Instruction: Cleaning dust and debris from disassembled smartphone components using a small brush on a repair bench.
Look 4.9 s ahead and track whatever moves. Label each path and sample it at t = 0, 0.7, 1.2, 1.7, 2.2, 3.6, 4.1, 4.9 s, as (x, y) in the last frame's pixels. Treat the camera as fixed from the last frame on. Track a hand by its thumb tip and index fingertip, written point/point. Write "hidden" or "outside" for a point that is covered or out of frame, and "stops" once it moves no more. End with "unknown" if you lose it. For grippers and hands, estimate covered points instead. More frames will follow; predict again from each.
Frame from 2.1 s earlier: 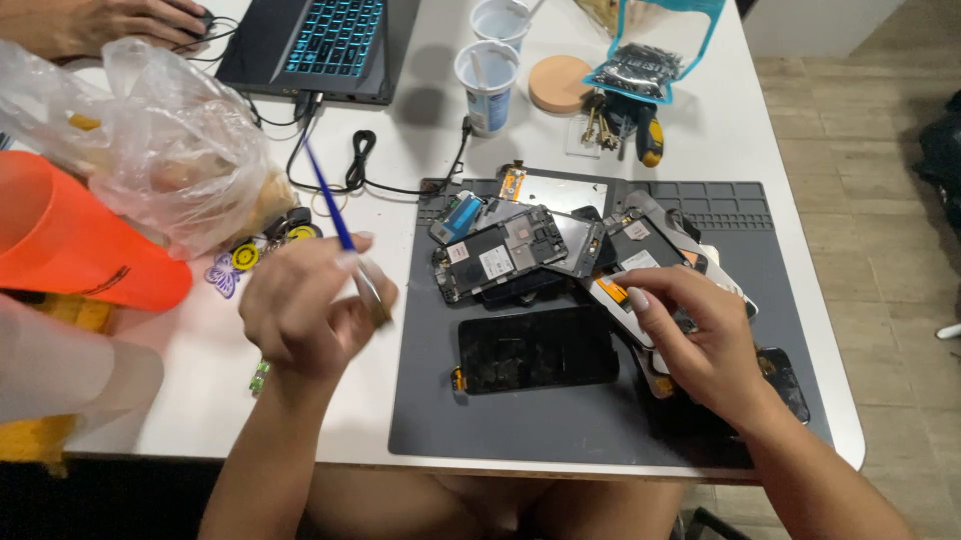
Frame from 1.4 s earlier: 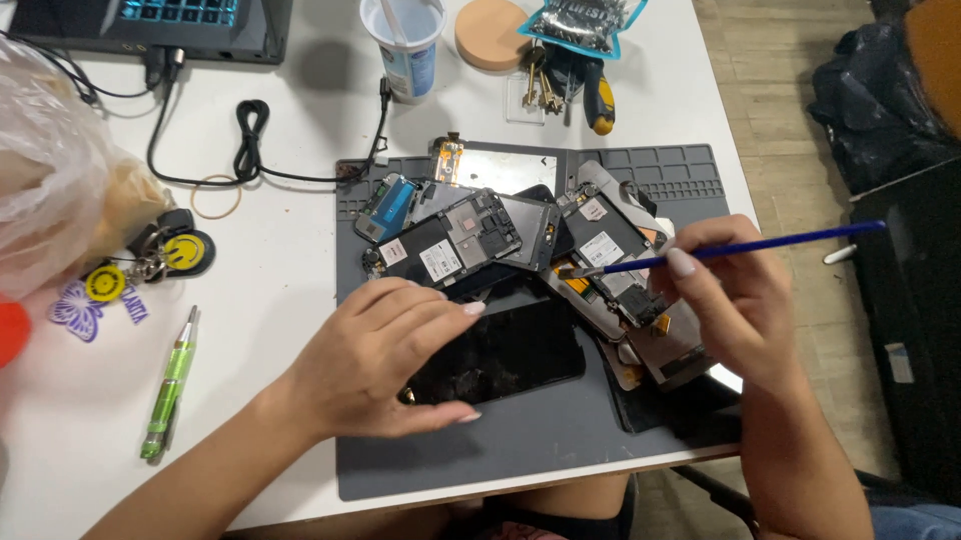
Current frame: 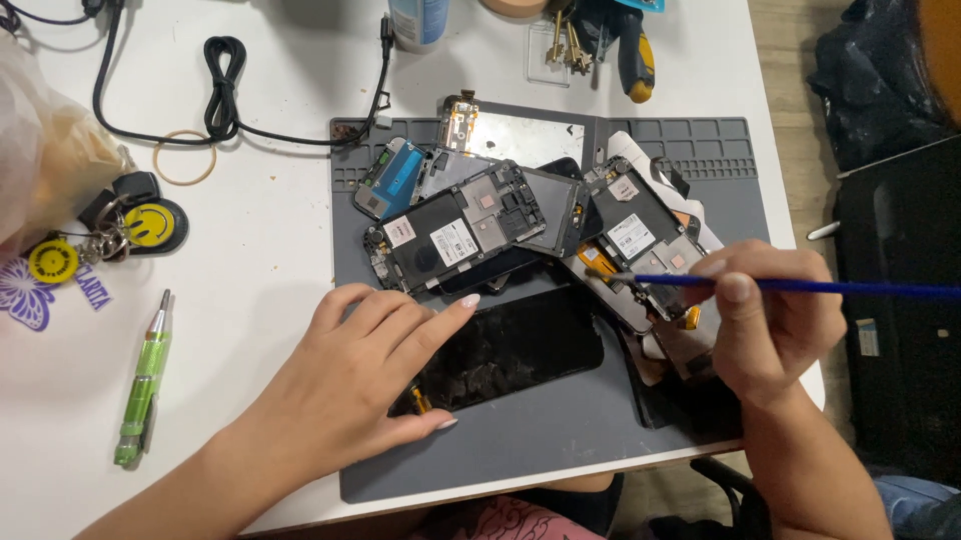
blue-handled paintbrush: (788, 285) (771, 279) (715, 292) (670, 312) (712, 309) (670, 301) (623, 345) (648, 308)
left hand: (452, 418)/(467, 304) (445, 404)/(468, 310) (444, 405)/(464, 308) (443, 411)/(465, 302) (443, 413)/(466, 301) (442, 410)/(456, 298) (442, 416)/(456, 294) (424, 404)/(380, 371)
right hand: (733, 279)/(732, 276) (708, 282)/(701, 287) (660, 301)/(655, 305) (636, 328)/(627, 333) (664, 323)/(657, 321) (617, 302)/(616, 298) (591, 356)/(583, 349) (598, 310)/(597, 299)

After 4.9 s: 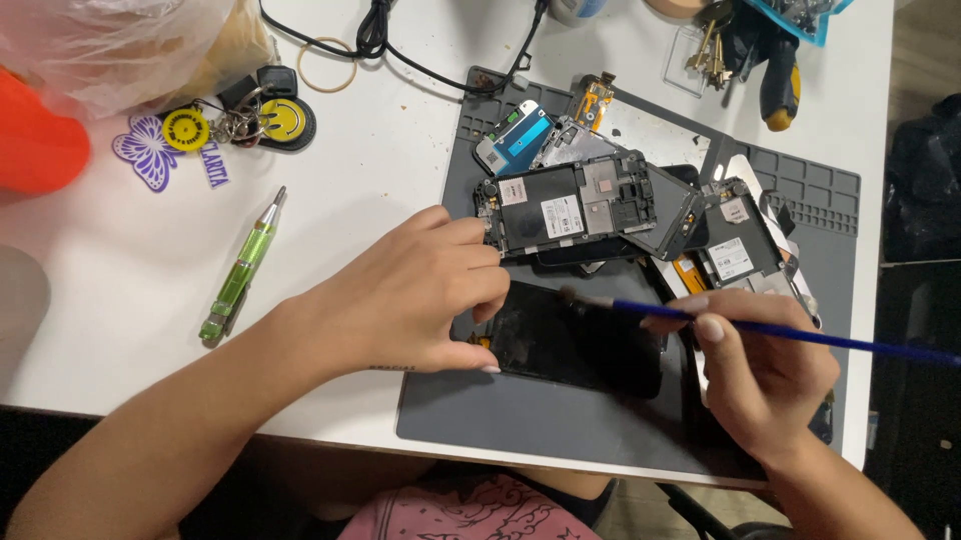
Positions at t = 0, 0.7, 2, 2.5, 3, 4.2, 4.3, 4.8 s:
blue-handled paintbrush: (763, 328) (669, 334) (662, 364) (668, 374) (711, 349) (684, 353) (662, 383) (678, 382)
left hand: (494, 365)/(467, 320) (488, 386)/(443, 332) (491, 386)/(440, 341) stops
right hand: (707, 318)/(706, 308) (643, 343)/(631, 341) (619, 374)/(620, 368) (621, 376)/(611, 382) (675, 341)/(673, 351) (640, 342)/(640, 336) (618, 384)/(614, 388) (637, 382)/(627, 384)

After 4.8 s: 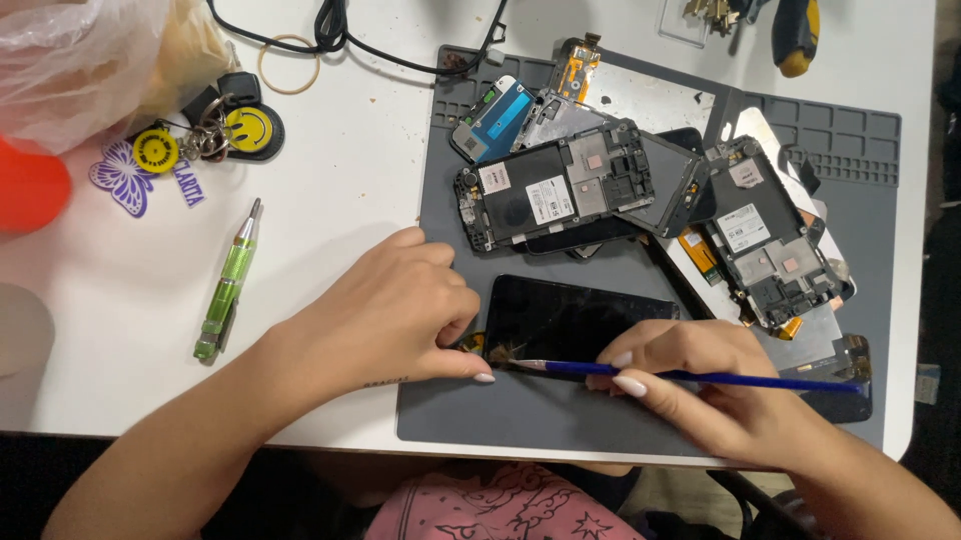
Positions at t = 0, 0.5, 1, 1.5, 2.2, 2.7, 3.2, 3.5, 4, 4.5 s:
blue-handled paintbrush: (676, 376) (700, 379) (726, 348) (725, 332) (781, 290) (665, 357) (800, 287) (768, 331) (771, 339) (762, 334)
black phone screen panel with metal back and flex cable: (581, 328) (583, 328) (591, 308) (592, 311) (579, 316) (549, 372) stops
left hand: (488, 381)/(431, 343) (490, 383)/(429, 342) (500, 371)/(442, 332) (503, 341)/(479, 304) (498, 357)/(450, 328) (482, 315)/(457, 287) (493, 357)/(492, 281) (493, 330)/(493, 282) (497, 328)/(487, 288) (496, 327)/(488, 289)
right hand: (629, 379)/(621, 381) (644, 386)/(643, 390) (671, 342)/(679, 360) (678, 330)/(669, 335) (725, 278)/(706, 291) (637, 372)/(639, 382) (805, 292)/(714, 285) (725, 325)/(673, 318) (740, 331)/(689, 321) (713, 321)/(669, 319)

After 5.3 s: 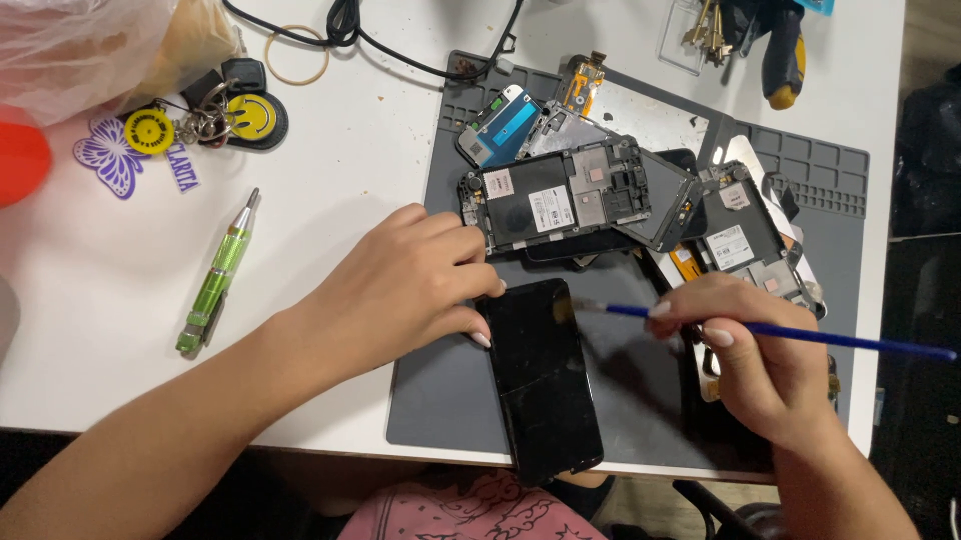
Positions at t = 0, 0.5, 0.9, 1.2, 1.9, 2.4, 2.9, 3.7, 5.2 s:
blue-handled paintbrush: (758, 328) (723, 343) (731, 353) (700, 352) (671, 349) (677, 380) (680, 404) (753, 367) (677, 364)
right hand: (714, 317)/(663, 318) (692, 348)/(641, 344) (694, 355)/(638, 353) (671, 360)/(618, 359) (648, 355)/(591, 350) (655, 389)/(606, 400) (655, 421)/(610, 433) (722, 378)/(674, 394) (656, 375)/(607, 383)

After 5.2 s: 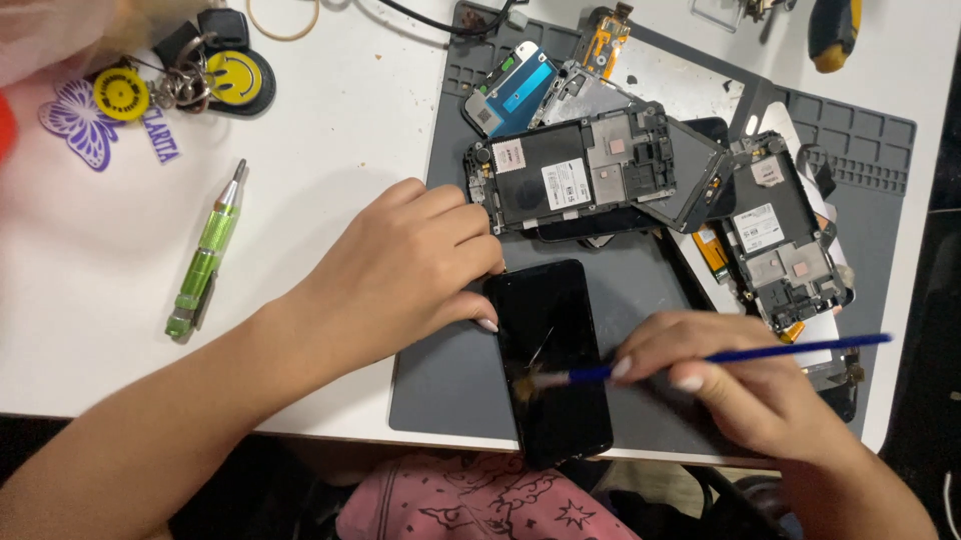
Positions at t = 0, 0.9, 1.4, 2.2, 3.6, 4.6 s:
blue-handled paintbrush: (703, 360) (702, 305) (733, 284) (797, 277) (697, 336) (747, 299)
right hand: (680, 372)/(624, 376) (679, 305)/(620, 307) (707, 280)/(649, 283) (763, 273)/(700, 296) (674, 350)/(632, 379) (721, 295)/(667, 316)

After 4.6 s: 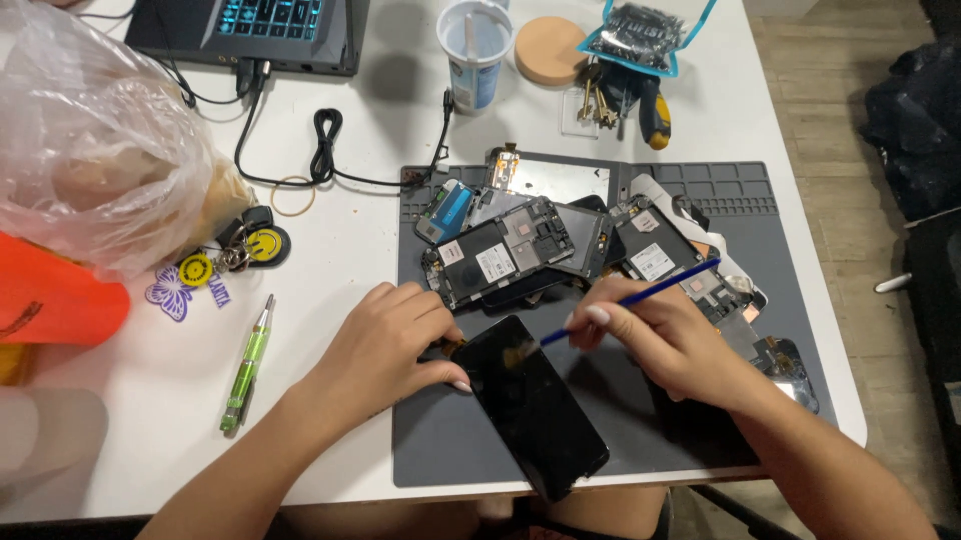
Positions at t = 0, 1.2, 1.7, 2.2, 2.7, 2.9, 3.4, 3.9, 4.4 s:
blue-handled paintbrush: (614, 307) (768, 273) (756, 272) (632, 289) (621, 295) (624, 305) (613, 293) (628, 302) (624, 296)
black phone screen panel with metal back and flex cable: (530, 405) (514, 416) (531, 406) (525, 399) (523, 398) (522, 394) (524, 420) stops
left hand: (469, 383)/(454, 338) (466, 388)/(487, 345) (460, 357)/(451, 368) (459, 382)/(464, 317) (470, 377)/(456, 334) (468, 372)/(458, 337) (476, 394)/(472, 354) stops
right hand: (591, 308)/(571, 335) (751, 259)/(703, 303) (743, 256)/(695, 299) (619, 290)/(592, 297) (605, 290)/(579, 303) (602, 306)/(583, 328) (598, 293)/(570, 308) (607, 302)/(592, 338) (600, 302)/(577, 315)

